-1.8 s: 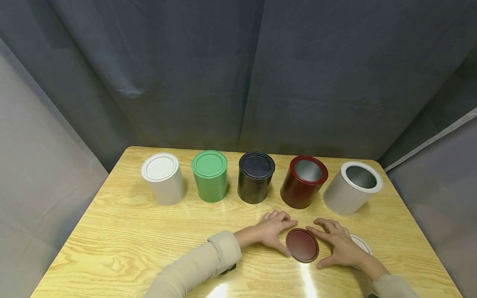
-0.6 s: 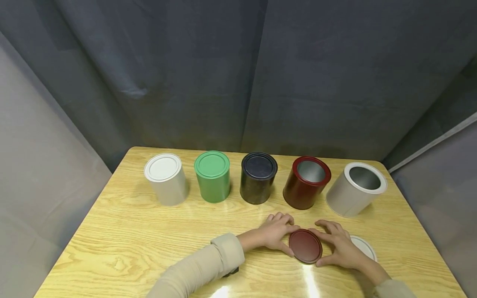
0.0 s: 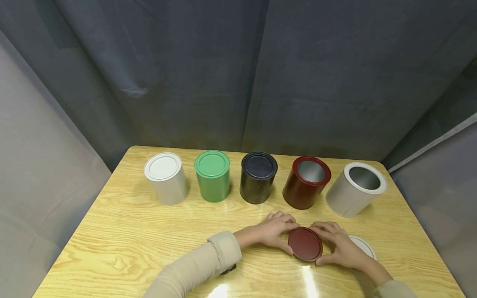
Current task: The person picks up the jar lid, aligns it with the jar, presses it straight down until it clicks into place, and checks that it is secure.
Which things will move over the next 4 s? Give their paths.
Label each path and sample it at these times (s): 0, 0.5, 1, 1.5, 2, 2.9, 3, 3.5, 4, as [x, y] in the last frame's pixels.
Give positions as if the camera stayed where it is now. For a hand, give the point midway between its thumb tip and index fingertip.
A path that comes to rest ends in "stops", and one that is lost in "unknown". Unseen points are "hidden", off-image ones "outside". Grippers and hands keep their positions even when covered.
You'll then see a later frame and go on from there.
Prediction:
dark red round lid: [306, 244] [307, 241] [308, 237] [311, 232] [312, 228] [318, 214] [319, 212] [321, 200] [321, 188]
left hand: [303, 237] [304, 233] [305, 228] [306, 224] [307, 220] [310, 207] [310, 205] [314, 198] [316, 188]
right hand: [315, 243] [317, 238] [320, 235] [323, 231] [324, 227] [330, 213] [332, 211] [333, 200] [334, 190]

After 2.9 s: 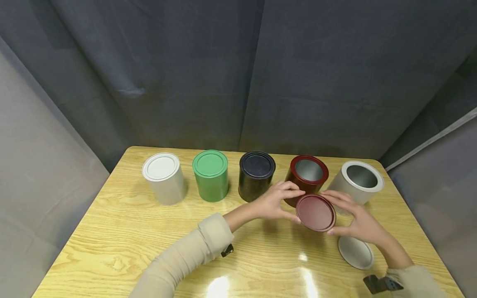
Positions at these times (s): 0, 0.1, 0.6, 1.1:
dark red round lid: [316, 213] [317, 210] [319, 199] [319, 187]
left hand: [308, 206] [308, 204] [312, 197] [314, 186]
right hand: [328, 212] [329, 209] [331, 199] [332, 188]

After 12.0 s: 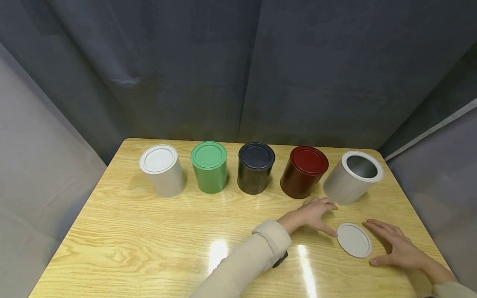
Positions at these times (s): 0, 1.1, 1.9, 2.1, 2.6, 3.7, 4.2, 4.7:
light grey round lid: [354, 240] [354, 240] [354, 240] [354, 240] [355, 239] [361, 231] [362, 227] [365, 222]
left hand: [343, 219] [344, 231] [347, 234] [348, 234] [349, 231] [354, 222] [355, 219] [356, 214]
right hand: [370, 237] [364, 237] [362, 237] [362, 237] [365, 236] [371, 230] [371, 227] [375, 221]

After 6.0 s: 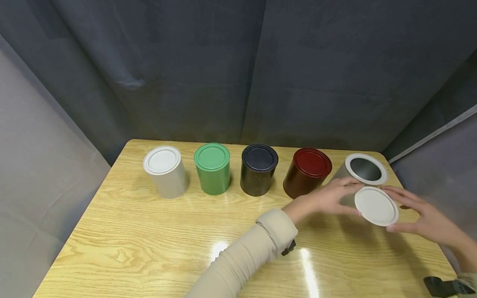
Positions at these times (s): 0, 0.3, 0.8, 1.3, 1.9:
light grey round lid: [376, 206] [375, 201] [378, 187] [377, 176] [374, 169]
left hand: [367, 199] [365, 195] [365, 183] [366, 174] [365, 166]
right hand: [386, 207] [385, 202] [387, 189] [386, 177] [386, 169]

